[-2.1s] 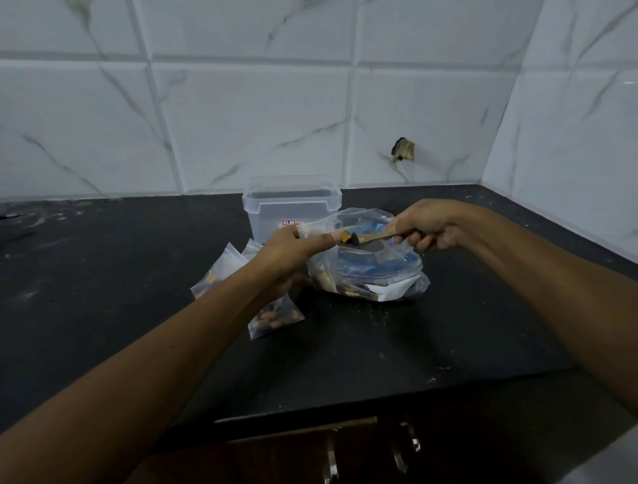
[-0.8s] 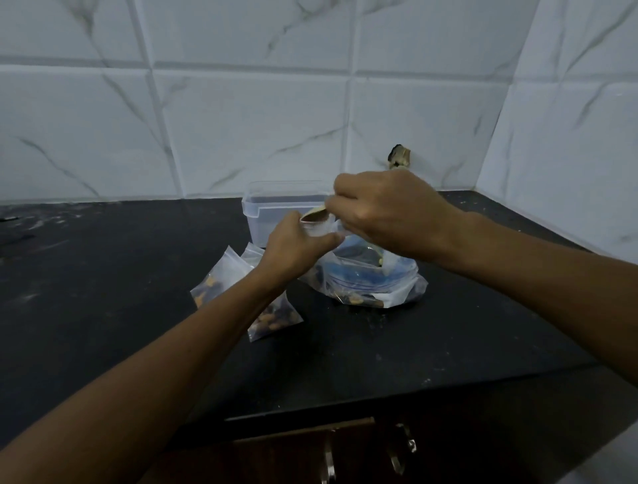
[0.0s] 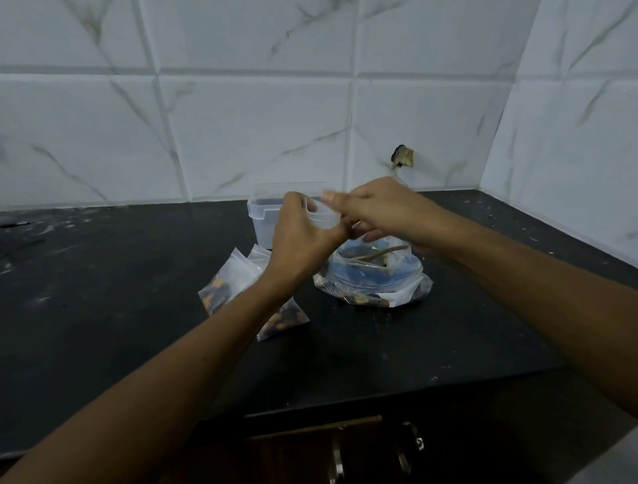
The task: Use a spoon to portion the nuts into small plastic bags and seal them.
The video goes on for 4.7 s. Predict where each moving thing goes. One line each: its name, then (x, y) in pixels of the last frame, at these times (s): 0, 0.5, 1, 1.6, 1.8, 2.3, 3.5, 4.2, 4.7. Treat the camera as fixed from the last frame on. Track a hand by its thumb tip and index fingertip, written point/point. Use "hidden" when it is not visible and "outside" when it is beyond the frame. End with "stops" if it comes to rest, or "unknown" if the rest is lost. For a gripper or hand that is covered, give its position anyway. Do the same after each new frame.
small clear plastic bag of nuts: (325, 217) (321, 239) (301, 246) (288, 247) (285, 246) (279, 242) (282, 244) (283, 241) (278, 249)
left hand: (353, 219)/(318, 207) (306, 205)/(305, 208) (284, 219)/(287, 223) (279, 218)/(280, 223) (275, 220)/(275, 225) (258, 213)/(259, 221) (285, 206)/(283, 211) (276, 214)/(274, 221) (265, 215)/(263, 221)
right hand: (323, 193)/(336, 221) (331, 209)/(329, 214) (301, 217)/(300, 224) (289, 218)/(287, 221) (301, 221)/(300, 226) (310, 219)/(309, 219) (298, 208)/(297, 213) (294, 218)/(293, 214) (291, 221)/(291, 224)

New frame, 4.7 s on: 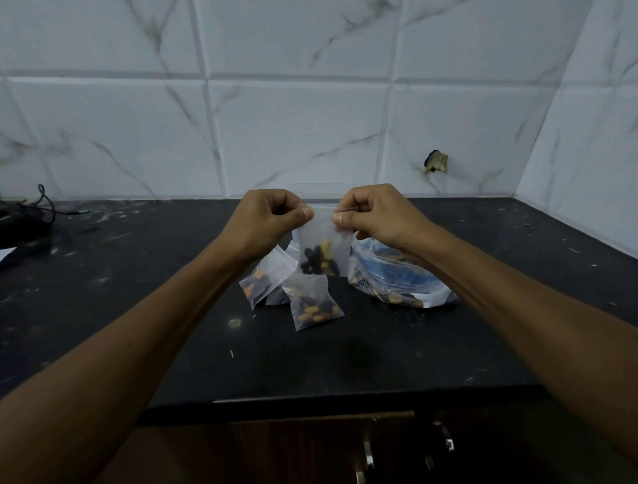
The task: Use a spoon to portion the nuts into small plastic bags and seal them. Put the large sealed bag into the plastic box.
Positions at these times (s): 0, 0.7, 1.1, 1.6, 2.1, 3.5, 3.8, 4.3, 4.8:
beige spoon: (408, 257) (408, 257) (408, 257) (408, 257) (408, 257) (408, 257) (402, 256) (429, 235) (400, 328)
small clear plastic bag of nuts: (323, 244) (324, 241) (321, 245) (316, 246) (301, 253) (272, 311) stops
left hand: (310, 211)/(309, 217) (314, 210)/(315, 213) (316, 212)/(314, 219) (307, 215)/(307, 220) (283, 223)/(287, 229) (255, 242)/(268, 242) (283, 236)/(293, 237) (300, 235)/(311, 238) (318, 238)/(328, 240)
right hand: (334, 218)/(335, 220) (330, 217)/(333, 221) (323, 217)/(325, 220) (335, 220)/(335, 224) (326, 231)/(323, 234) (409, 236)/(415, 234) (409, 254)/(423, 250) (436, 232)/(445, 234) (406, 325)/(406, 330)

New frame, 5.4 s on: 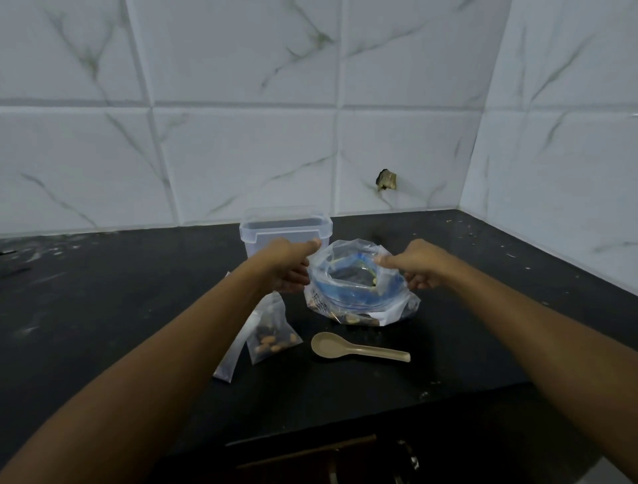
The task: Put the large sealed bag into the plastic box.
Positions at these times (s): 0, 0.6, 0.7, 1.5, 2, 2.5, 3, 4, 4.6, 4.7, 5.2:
large blue-zip bag of nuts: (360, 286) (353, 277) (353, 276) (351, 287) (363, 286) (358, 280) (365, 275) (350, 264) stops
left hand: (320, 244)/(309, 266) (295, 254)/(293, 255) (294, 254)/(292, 252) (293, 262)/(296, 261) (311, 261)/(318, 264) (302, 265)/(300, 268) (319, 260)/(315, 262) (281, 247)/(278, 247) (293, 237)/(292, 234) (290, 213)/(295, 227) (291, 222)/(295, 232)
right hand: (377, 261)/(402, 275) (404, 253)/(404, 252) (410, 250)/(404, 245) (389, 227)/(383, 262) (386, 265)/(385, 273) (386, 238)/(388, 243) (408, 251)/(413, 247) (425, 231)/(421, 224) (408, 207)/(411, 217) (416, 204)/(414, 216) (407, 226)/(414, 221)

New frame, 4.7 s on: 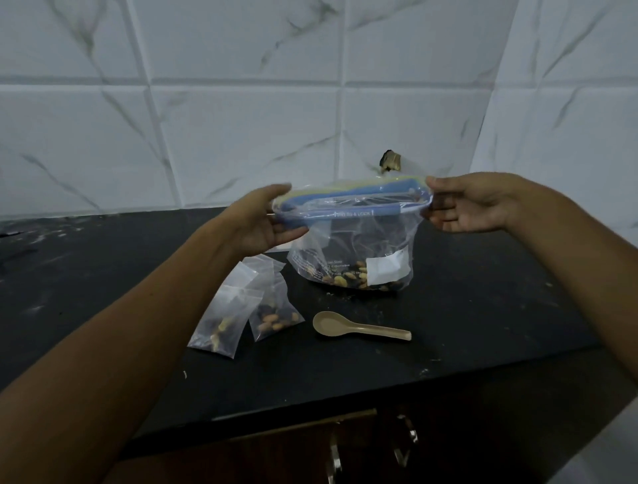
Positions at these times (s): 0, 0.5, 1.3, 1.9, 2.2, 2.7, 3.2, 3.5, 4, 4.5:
large blue-zip bag of nuts: (353, 237) (354, 240) (349, 239) (336, 232) (334, 234) (341, 241) (344, 238) (340, 234) (350, 229) (352, 234)
left hand: (291, 193)/(297, 207) (292, 202)/(297, 212) (281, 210)/(283, 217) (274, 198)/(273, 200) (261, 182)/(253, 183) (381, 193)/(366, 180) (388, 155)/(383, 164) (380, 185)/(373, 156) (265, 199)/(271, 186) (299, 209)/(298, 199)
right hand: (421, 183)/(418, 196) (410, 206)/(418, 200) (423, 183)/(414, 173) (392, 197)/(392, 197) (377, 226)/(376, 219) (373, 207)/(370, 201) (374, 215)/(375, 222) (377, 221)/(375, 216) (397, 199)/(416, 167) (283, 173)/(283, 166)

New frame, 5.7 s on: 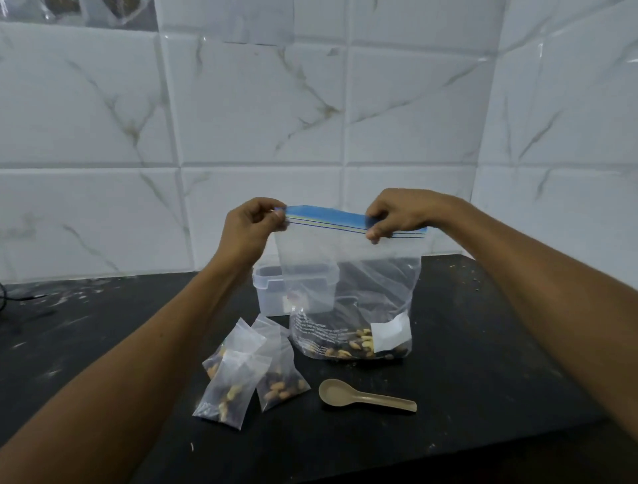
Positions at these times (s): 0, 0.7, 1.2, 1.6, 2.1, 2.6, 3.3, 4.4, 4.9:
large blue-zip bag of nuts: (350, 285) (343, 284) (353, 284) (344, 288) (353, 283) (353, 276) (359, 274) (359, 280) (358, 288)
left hand: (279, 214)/(284, 211) (259, 203)/(268, 207) (275, 216)/(280, 221) (359, 192)/(355, 191) (403, 205)/(396, 209) (397, 190)/(392, 195) (320, 214)/(318, 217) (296, 273)/(301, 267) (304, 265)/(310, 248)
right hand: (367, 238)/(374, 240) (399, 238)/(403, 239) (409, 223)/(410, 213) (401, 241)/(401, 232) (397, 246)/(398, 246) (389, 321)/(384, 314) (400, 205)/(401, 205) (417, 229)/(413, 233) (416, 221)/(413, 223)

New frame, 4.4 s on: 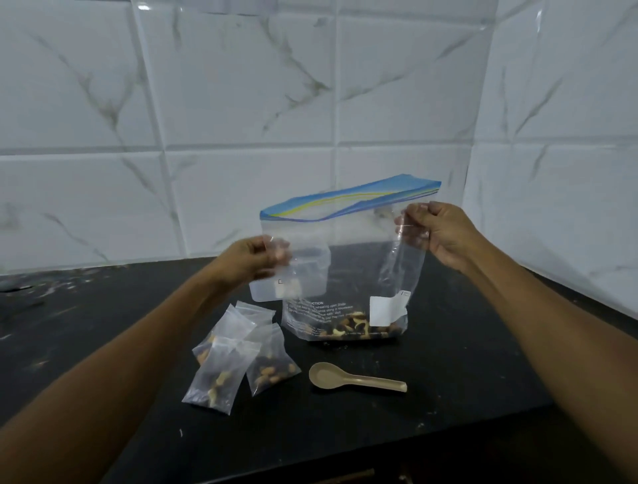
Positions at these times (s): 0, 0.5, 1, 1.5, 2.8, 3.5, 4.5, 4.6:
large blue-zip bag of nuts: (349, 262) (346, 270) (341, 259) (340, 267) (342, 303) (344, 309) stops
left hand: (284, 257)/(289, 250) (291, 249)/(296, 231) (271, 188)/(279, 205) (263, 195)/(271, 198) (289, 281)/(287, 280) (299, 296)/(297, 296) (326, 287)/(317, 233) (323, 300)/(321, 268)
right hand: (407, 208)/(403, 213) (406, 201)/(403, 202) (403, 181)/(402, 185) (404, 194)/(399, 191) (389, 255)/(389, 258) (404, 316)/(386, 289) (394, 280)/(385, 253) (384, 288)/(376, 268)

